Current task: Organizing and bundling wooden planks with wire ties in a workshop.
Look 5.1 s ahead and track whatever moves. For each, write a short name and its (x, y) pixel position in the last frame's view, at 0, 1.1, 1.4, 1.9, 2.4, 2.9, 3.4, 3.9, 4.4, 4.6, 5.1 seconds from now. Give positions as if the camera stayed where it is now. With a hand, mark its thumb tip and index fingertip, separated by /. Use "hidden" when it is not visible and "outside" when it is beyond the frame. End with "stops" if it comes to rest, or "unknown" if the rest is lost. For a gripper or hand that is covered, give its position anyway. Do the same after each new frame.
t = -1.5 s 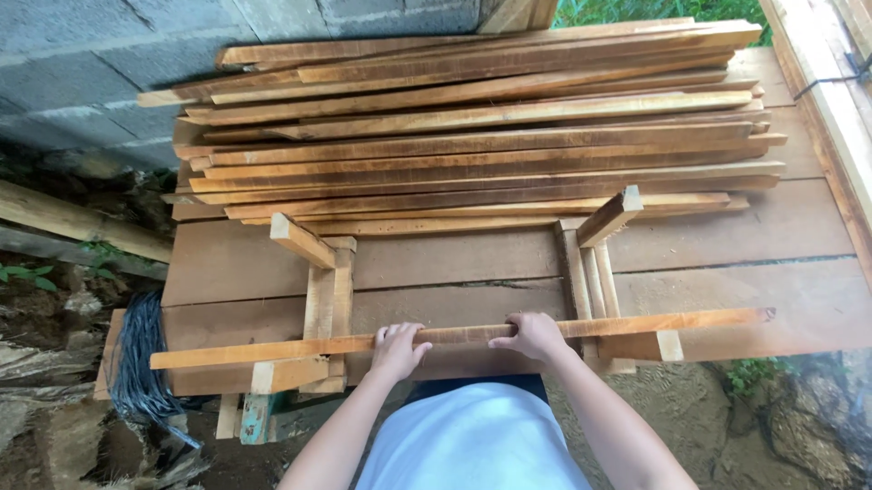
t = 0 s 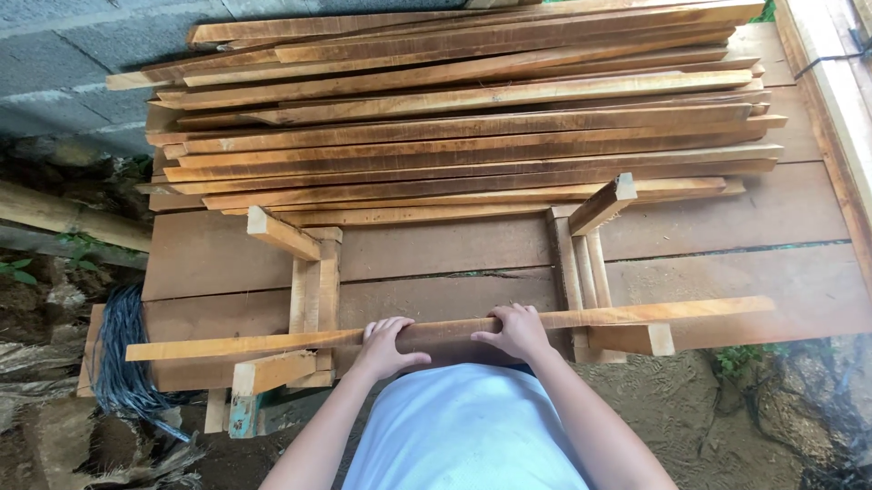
tan wooden plank with dark marks: (470, 128) (470, 127) (469, 128) (465, 146) (462, 180) (445, 240) (460, 257) (459, 283) (459, 314) stops
left hand: (426, 360)/(412, 326) (418, 174)/(409, 144) (413, 174)/(403, 135) (402, 164)/(399, 149) (405, 198)/(388, 185) (411, 256)/(393, 241) (410, 277)/(405, 258) (422, 330)/(402, 281) (419, 341)/(406, 313) stops
right hand: (476, 337)/(490, 323) (504, 168)/(518, 121) (512, 158)/(521, 127) (517, 166)/(524, 150) (508, 192)/(517, 173) (502, 253)/(504, 233) (487, 271)/(489, 249) (475, 317)/(489, 277) (484, 341)/(496, 305) (483, 341)/(501, 310) (480, 320)/(499, 305)

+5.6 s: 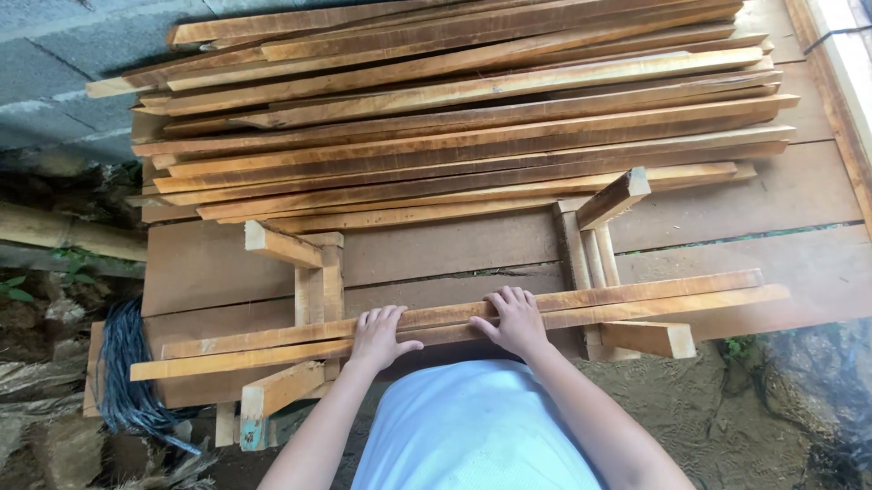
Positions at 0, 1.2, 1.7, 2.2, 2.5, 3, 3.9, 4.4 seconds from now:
long reddish-orange wooden plank: (482, 137) (482, 137) (482, 137) (482, 137) (482, 137) (472, 149) (456, 152) (461, 258)
left hand: (417, 348)/(403, 311) (419, 349)/(404, 314) (418, 352)/(403, 325) (419, 350)/(402, 325) (424, 344)/(405, 327) (406, 177)/(392, 142) (403, 177)/(396, 147) (426, 272)/(421, 256)
right hand: (473, 323)/(486, 301) (474, 324)/(488, 305) (464, 333)/(492, 321) (463, 330)/(493, 318) (466, 305)/(485, 296) (498, 163)/(511, 129) (499, 168)/(501, 130) (508, 262)/(509, 240)

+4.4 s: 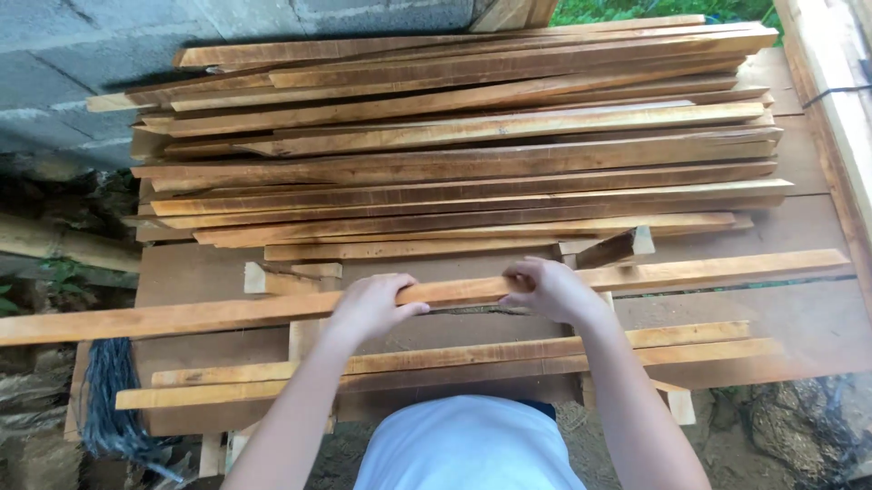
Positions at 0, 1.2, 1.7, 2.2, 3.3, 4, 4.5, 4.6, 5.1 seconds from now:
long reddish-orange wooden plank: (456, 291) (456, 332) (454, 332) (453, 354) (453, 367) (460, 363) (457, 362) (455, 366) (463, 366)
left hand: (420, 306)/(416, 287) (426, 353)/(412, 324) (427, 357)/(411, 326) (417, 374)/(417, 352) (418, 385)/(415, 363) (424, 381)/(422, 362) stops
right hand: (504, 299)/(506, 275) (478, 336)/(489, 319) (478, 342)/(494, 322) (489, 371)/(491, 347) (490, 380)/(493, 355) (482, 380)/(491, 363) (482, 375)/(486, 355) (474, 362)/(482, 347) (451, 351)/(477, 348)

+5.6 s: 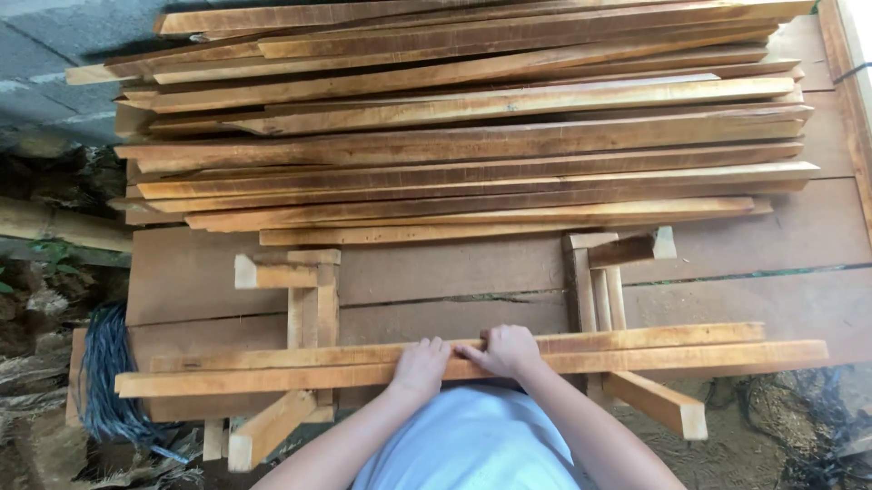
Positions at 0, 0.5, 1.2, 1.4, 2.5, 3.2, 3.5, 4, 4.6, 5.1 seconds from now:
dark brown wooden plank: (477, 169) (473, 171) (476, 203) (484, 206) (458, 287) (459, 331) (460, 330) (457, 355) stops
left hand: (432, 369)/(439, 352) (404, 200)/(392, 165) (398, 236)/(392, 194) (400, 231)/(401, 201) (393, 299)/(395, 277) (411, 346)/(396, 324) (411, 346)/(395, 323) (423, 374)/(408, 345) (417, 386)/(410, 346) (417, 386)/(411, 344)
right hand: (462, 348)/(490, 350) (484, 191)/(507, 152) (509, 210)/(508, 188) (509, 216)/(509, 191) (488, 296)/(491, 272) (481, 335)/(491, 321) (481, 337)/(493, 321) (483, 363)/(498, 357) (478, 366)/(489, 346) (477, 365)/(488, 345)

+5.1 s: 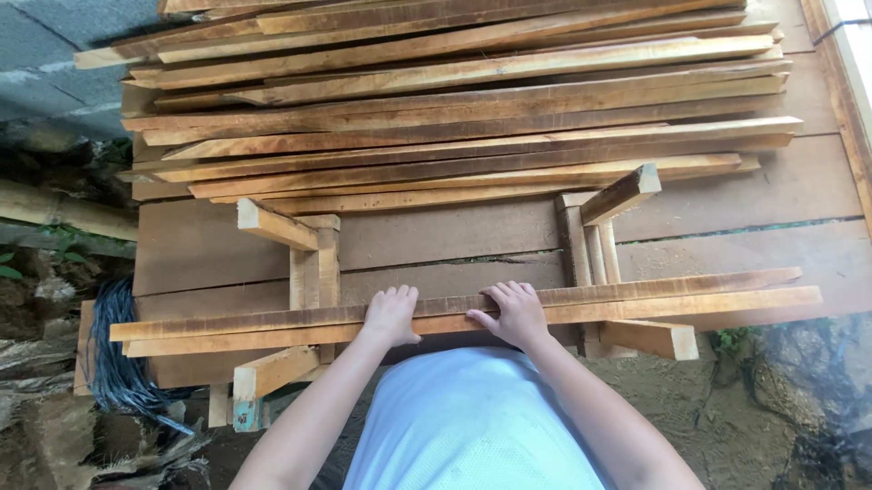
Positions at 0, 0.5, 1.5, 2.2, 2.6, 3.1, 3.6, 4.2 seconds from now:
pale wooden plank with pointed tip: (466, 148) (466, 148) (463, 159) (452, 208) (450, 246) (453, 255) (459, 289) (464, 288)
left hand: (416, 340)/(409, 301) (428, 337)/(410, 301) (409, 190)/(400, 166) (374, 238)/(374, 215) (397, 270)/(397, 248) (406, 272)/(402, 253) (426, 318)/(407, 283) (438, 344)/(434, 299)
right hand: (472, 312)/(483, 294) (472, 312)/(483, 293) (505, 177)/(508, 155) (521, 221)/(522, 193) (506, 258)/(506, 234) (491, 259)/(497, 245) (485, 281)/(496, 282) (464, 293)/(488, 291)

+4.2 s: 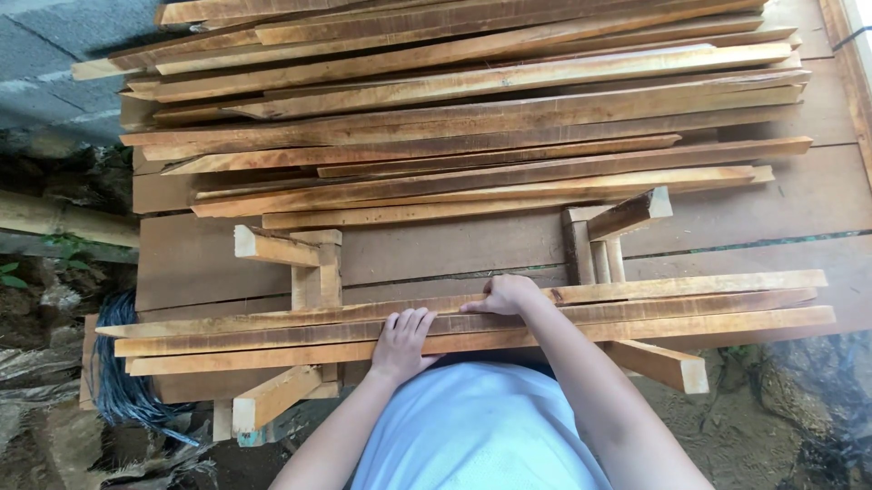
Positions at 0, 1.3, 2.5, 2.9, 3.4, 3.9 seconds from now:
left hand: (438, 358)/(434, 312) (441, 355)/(440, 306) (444, 356)/(438, 313) (442, 355)/(436, 311) (446, 355)/(436, 312) (438, 218)/(436, 226)
right hand: (464, 308)/(488, 305) (454, 305)/(468, 303) (445, 309)/(476, 308) (444, 309)/(474, 308) (443, 306)/(473, 305) (471, 188)/(477, 191)

